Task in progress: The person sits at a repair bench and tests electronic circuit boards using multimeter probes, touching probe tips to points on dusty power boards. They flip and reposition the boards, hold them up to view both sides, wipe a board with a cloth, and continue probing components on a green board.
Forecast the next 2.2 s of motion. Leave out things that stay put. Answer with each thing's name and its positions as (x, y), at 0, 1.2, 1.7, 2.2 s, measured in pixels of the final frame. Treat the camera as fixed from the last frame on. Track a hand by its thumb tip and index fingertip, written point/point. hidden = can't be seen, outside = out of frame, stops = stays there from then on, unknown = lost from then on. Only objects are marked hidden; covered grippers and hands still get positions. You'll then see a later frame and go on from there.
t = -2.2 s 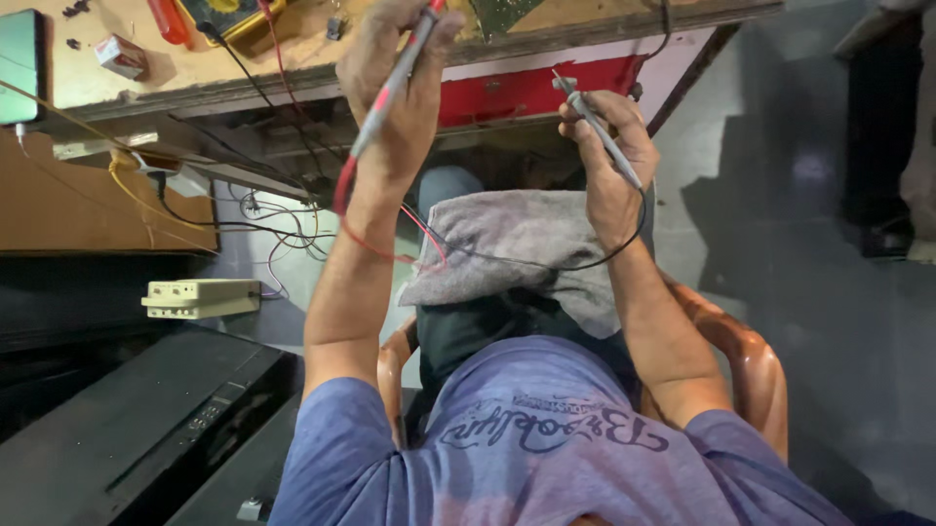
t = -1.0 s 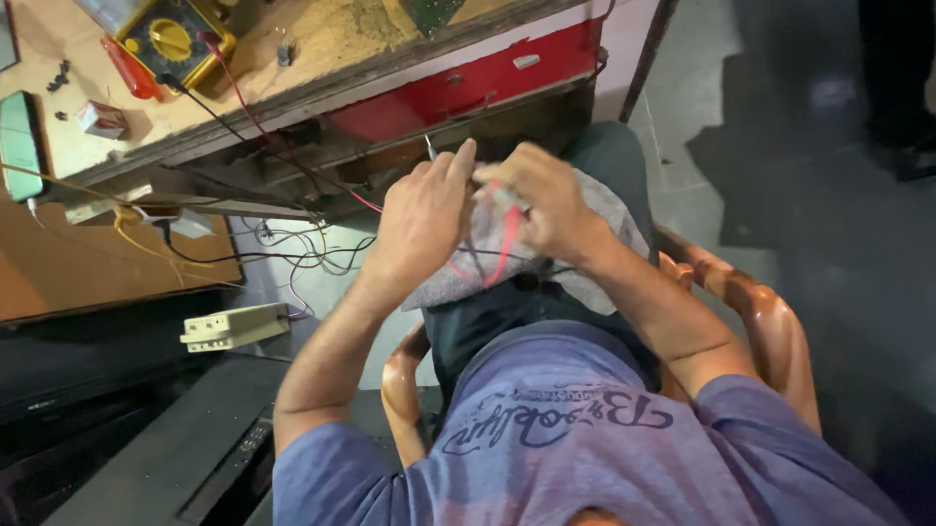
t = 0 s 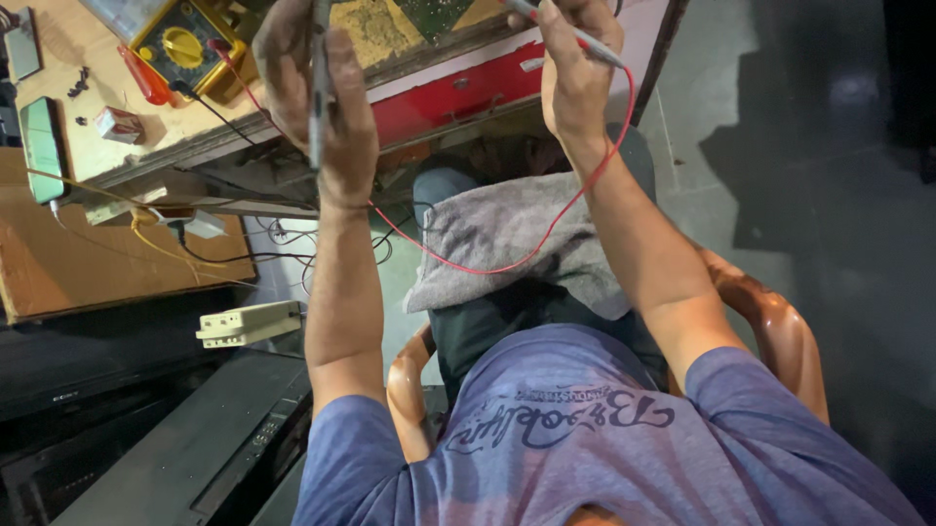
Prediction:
multimeter probe with red lead: (570, 32) (554, 14) (544, 13) (518, 7)
multimeter probe with black lead: (317, 80) (260, 48) (243, 53) (226, 57)
left hand: (329, 36)/outside outside/(298, 5) unknown
right hand: (551, 17)/(543, 6) outside outside outside

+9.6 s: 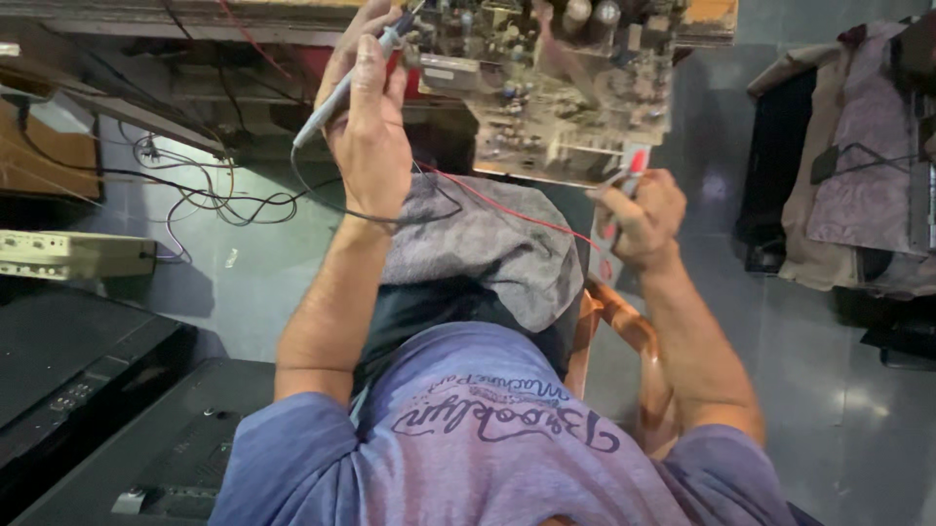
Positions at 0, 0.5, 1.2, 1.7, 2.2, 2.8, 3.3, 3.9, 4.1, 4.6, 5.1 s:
multimeter probe with red lead: (619, 209) (585, 210) (660, 185) hidden hidden hidden hidden outside outside stops
multimeter probe with black lead: (345, 88) (353, 88) (418, 111) (496, 1) (504, 15) hidden hidden hidden hidden hidden hidden
large dusty circuit board: (548, 73) (547, 67) (537, 40) stops
left hand: (364, 50)/(376, 19) (376, 53)/(391, 28) (446, 71)/(438, 35) outside (493, 26)/outside (495, 6)/outside outside (511, 7)/outside (518, 9)/outside outside outside
right hand: (597, 198)/(600, 193) (562, 206)/(559, 198) (647, 186)/(654, 137) outside outside outside outside outside outside outside outside

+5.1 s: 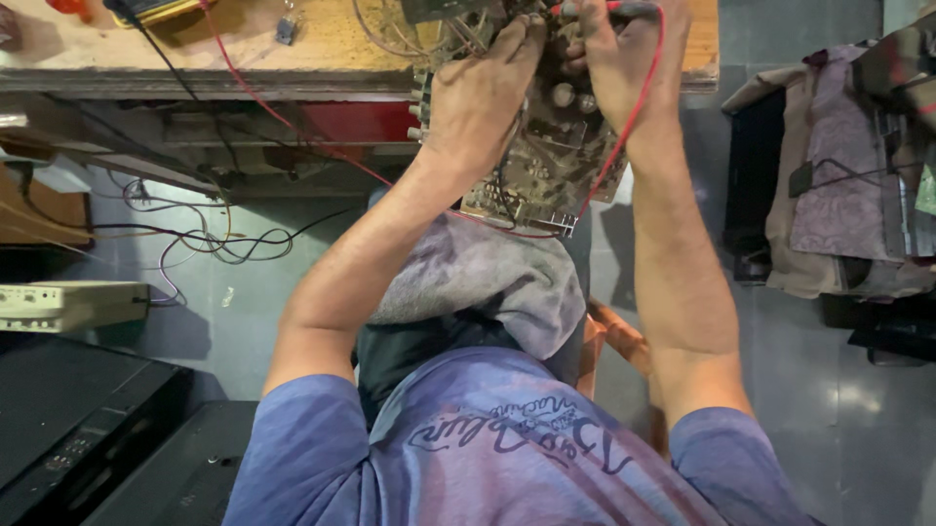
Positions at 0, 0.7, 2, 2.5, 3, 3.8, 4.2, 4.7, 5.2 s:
multimeter probe with red lead: (614, 9) outside hidden hidden outside hidden hidden hidden hidden
multimeter probe with black lead: hidden hidden (474, 179) (362, 169) (368, 151) (353, 158) stops
left hand: (516, 86)/(533, 22) (529, 72)/(541, 6) (489, 163)/(494, 124) (390, 152)/(391, 141) (405, 139)/(403, 131) (393, 145)/(393, 132) stops

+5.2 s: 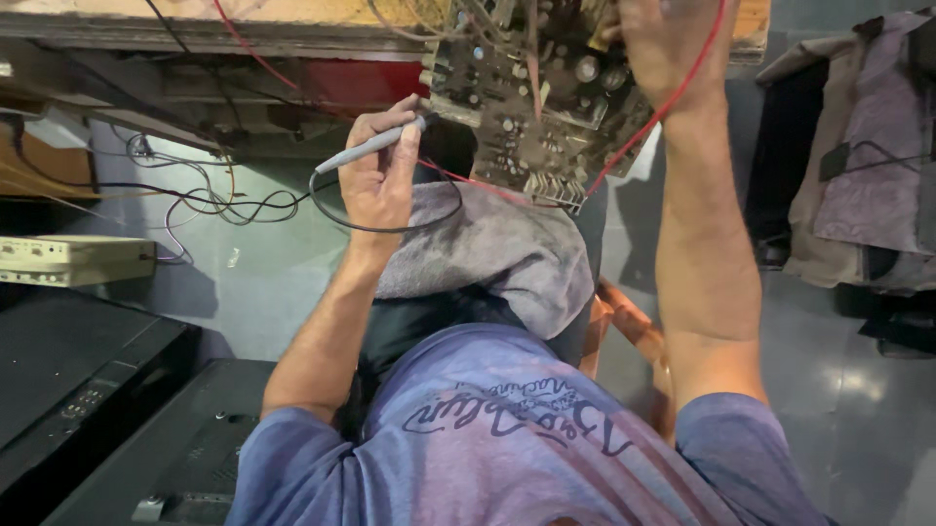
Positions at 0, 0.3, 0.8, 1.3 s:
multimeter probe with red lead: hidden outside outside (697, 24)
multimeter probe with black lead: (371, 145) (381, 139) (292, 160) (263, 190)
left hand: (413, 132)/(413, 120) (421, 127)/(420, 115) (325, 171)/(319, 187) (291, 186)/(297, 191)

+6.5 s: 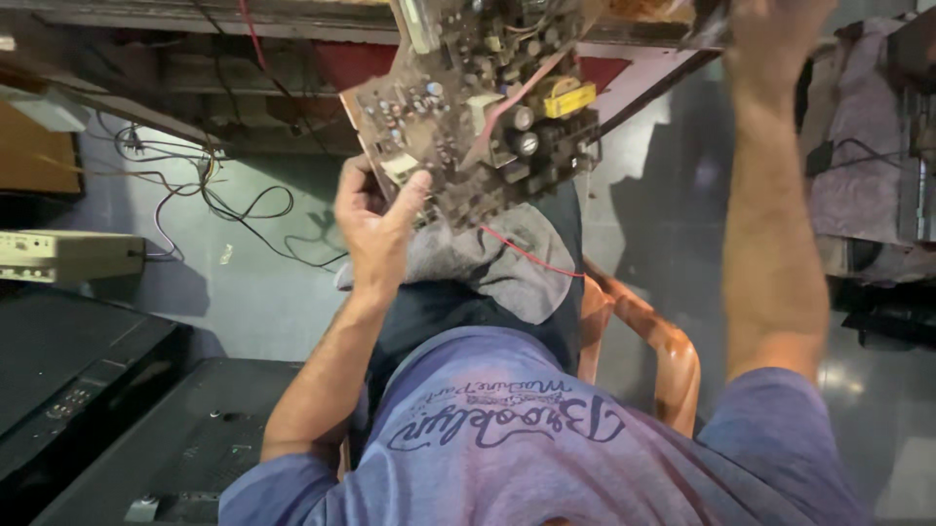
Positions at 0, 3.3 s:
large dusty circuit board: (475, 110) (324, 110)
left hand: (422, 178)/(400, 164) (183, 153)/(188, 151)

